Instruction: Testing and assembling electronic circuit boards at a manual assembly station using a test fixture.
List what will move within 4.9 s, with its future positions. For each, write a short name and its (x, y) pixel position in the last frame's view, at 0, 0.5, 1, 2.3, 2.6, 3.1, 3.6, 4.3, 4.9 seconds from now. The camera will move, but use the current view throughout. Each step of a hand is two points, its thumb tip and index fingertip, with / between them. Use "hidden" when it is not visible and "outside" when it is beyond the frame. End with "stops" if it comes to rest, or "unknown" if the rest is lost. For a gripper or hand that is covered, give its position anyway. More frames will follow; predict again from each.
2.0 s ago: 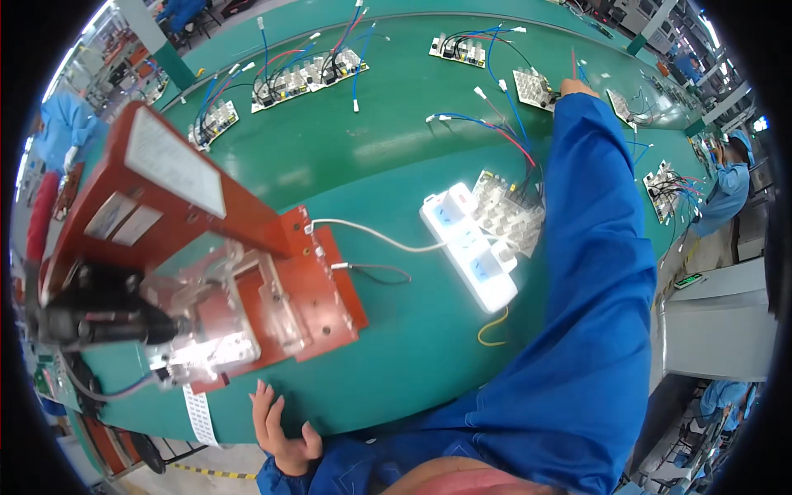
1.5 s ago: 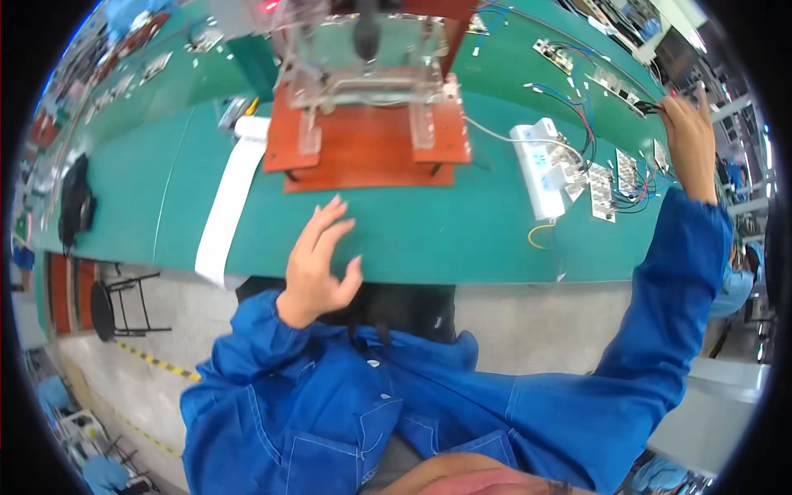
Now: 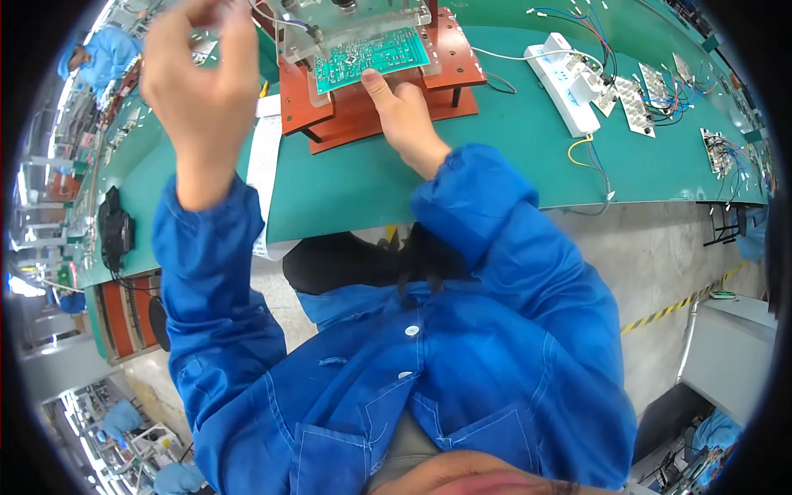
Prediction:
wired circuit board with display: (371, 59) (377, 66) (365, 76) (357, 73) (357, 73) (357, 73) (357, 73) (361, 61) (418, 200)
white label strip roll: (264, 167) (264, 167) (264, 167) (254, 215) (252, 205) (252, 192) stops
right hand: (364, 72)/(374, 106) (364, 77)/(371, 106) (376, 78)/(389, 111) (299, 263)/(281, 259) (291, 256)/(279, 259) (397, 132)/(374, 102) outside (397, 81)/(364, 71) (420, 163)/(397, 137)

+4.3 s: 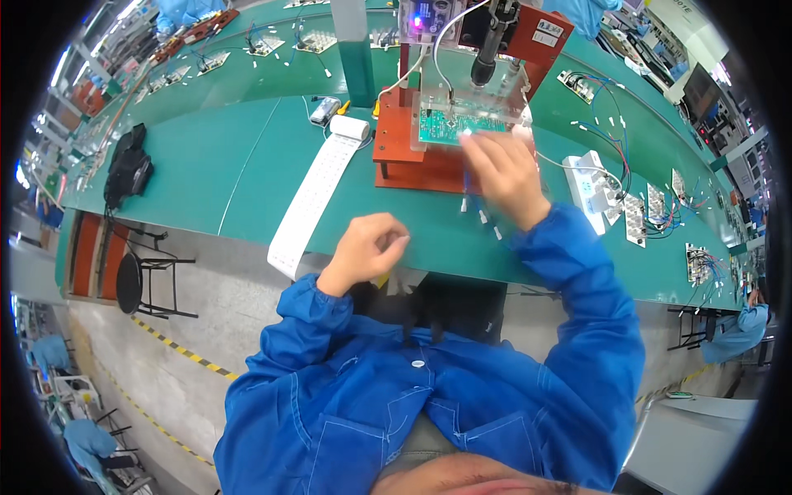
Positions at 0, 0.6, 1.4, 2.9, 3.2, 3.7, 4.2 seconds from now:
wired circuit board with display: (458, 127) (451, 256) (440, 268) (448, 251) (566, 238) (613, 113) (613, 113)
wired circuit board with display: hidden hidden hidden hidden hidden (663, 173) (673, 192)
left hand: (401, 238)/(399, 236) (427, 290)/(442, 225) (419, 288)/(433, 229) (435, 280)/(441, 220) (437, 274)/(437, 214) (423, 267)/(426, 226) (402, 279)/(394, 239)
right hand: (481, 156)/(467, 139) (467, 226)/(453, 198) (479, 243)/(480, 236) (464, 300)/(457, 256) (627, 265)/(615, 261) (663, 146)/(660, 132) (681, 215)/(685, 196)

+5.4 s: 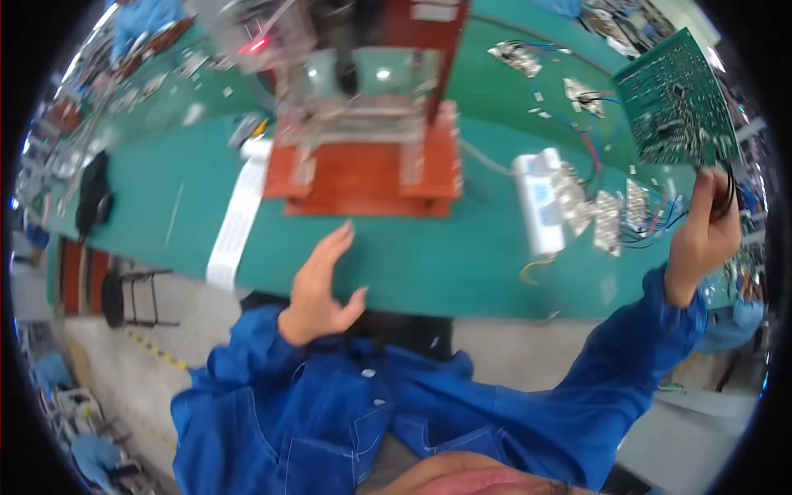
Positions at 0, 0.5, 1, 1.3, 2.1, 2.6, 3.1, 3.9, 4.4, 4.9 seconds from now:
wired circuit board with display: (674, 105) (339, 367) (334, 290) (340, 199) (347, 163) (339, 168) (318, 172) stops
white label strip roll: (239, 217) (239, 217) (239, 217) (239, 217) (239, 217) (239, 217) (239, 217) (229, 256) (241, 233) (217, 234)
left hand: (355, 290)/(350, 243) (309, 303)/(348, 291) (302, 302)/(292, 234) (291, 236)/(261, 169) unknown
right hand: (698, 168)/(694, 162) (383, 311)/(377, 316) (329, 313)/(321, 278) (344, 201)/(337, 206) (336, 158)/(337, 192) (344, 159)/(332, 185) (420, 250)/(411, 222) (245, 315)/(224, 310) (233, 312)/(220, 310) (379, 280)/(366, 257)

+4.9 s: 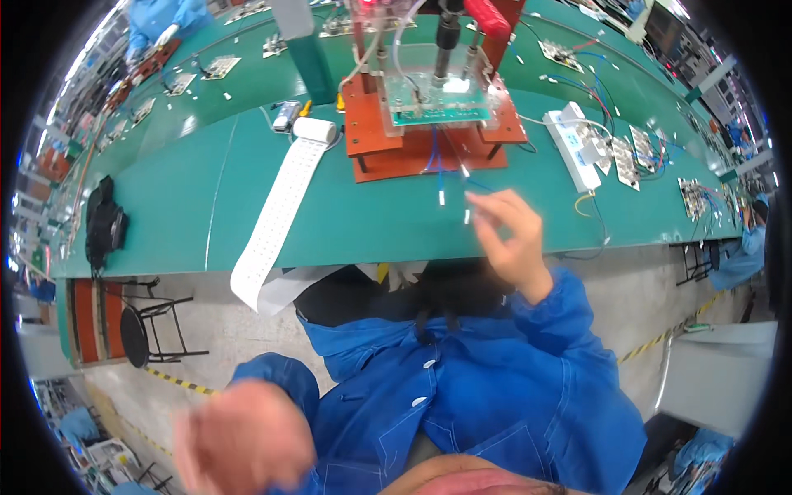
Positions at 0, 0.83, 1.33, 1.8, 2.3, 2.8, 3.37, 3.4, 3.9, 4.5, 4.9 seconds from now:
wired circuit board with display: (439, 113) (439, 113) (439, 113) (442, 102) (445, 236) (447, 243) (443, 249) (443, 249) (442, 244) (453, 224) (647, 140)
left hand: (257, 460)/(195, 449) outside (262, 360)/(255, 355) (265, 342)/(259, 341) (427, 284)/(425, 223) (439, 268)/(440, 220) (443, 270)/(435, 221) (443, 271)/(435, 221) (441, 267)/(436, 218) (451, 255)/(441, 197) (433, 241)/(429, 199)
right hand: (479, 220)/(469, 197) (490, 41)/outside outside (472, 120)/(457, 105) (452, 198)/(432, 174) (486, 219)/(486, 214) (479, 223)/(481, 221) (479, 223)/(481, 221) (483, 235)/(481, 214) (478, 247)/(476, 233) (676, 118)/(668, 129)

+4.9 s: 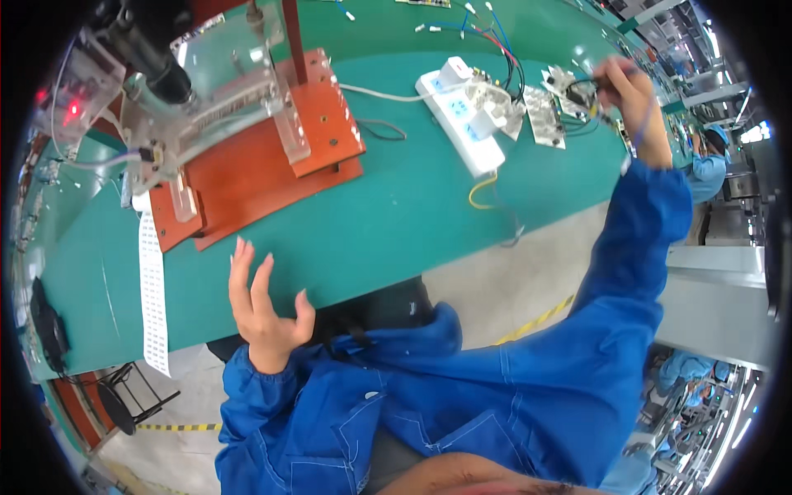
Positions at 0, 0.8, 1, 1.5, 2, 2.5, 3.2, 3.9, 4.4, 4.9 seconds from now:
wired circuit board with display: (564, 87) (498, 12) outside stops
wired circuit board with display: (497, 106) (497, 106) (497, 106) (497, 106) (500, 89) (563, 65) (281, 355) (242, 134) (235, 136) (260, 141)
wired circuit board with display: (569, 96) (572, 96) (576, 109) (578, 114) (582, 121) (589, 135) stops
left hand: (293, 291)/(268, 255) (285, 289)/(265, 258) (283, 285)/(268, 260) (279, 280)/(265, 257) (278, 276)/(266, 256) (278, 297)/(255, 271) (254, 350)/(208, 310) (130, 235)/(96, 200) unknown
right hand: (606, 57)/(595, 69) (599, 122)/(599, 112) (602, 129)/(606, 125) (560, 113)/(538, 86) (521, 59)/(523, 60) (617, 93)/(614, 74) (310, 317)/(275, 289) (250, 141)/(264, 185) (250, 145)/(242, 172) (270, 141)/(275, 188)

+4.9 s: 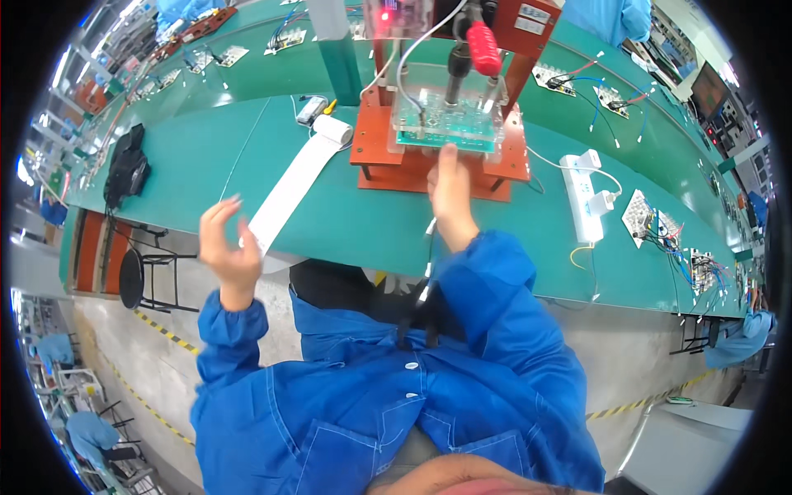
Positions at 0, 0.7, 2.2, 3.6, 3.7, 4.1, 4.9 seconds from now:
wired circuit board with display: (447, 136) (430, 139) (430, 139) (440, 178) (437, 189) (430, 263) (429, 270)
white label strip roll: (291, 188) (309, 201) (298, 192) (293, 198) stops
left hand: (239, 228)/(233, 208) (273, 266)/(281, 261) (308, 257)/(308, 245) (316, 275)/(312, 252) (331, 278)/(323, 247) (416, 295)/(426, 232) (413, 300)/(424, 237)
right hand: (450, 142)/(431, 180) (395, 233)/(400, 217) (501, 82)/(550, 58) (494, 164)/(470, 142) (489, 175)/(465, 146) (473, 222)/(471, 202) (465, 254)/(467, 252)

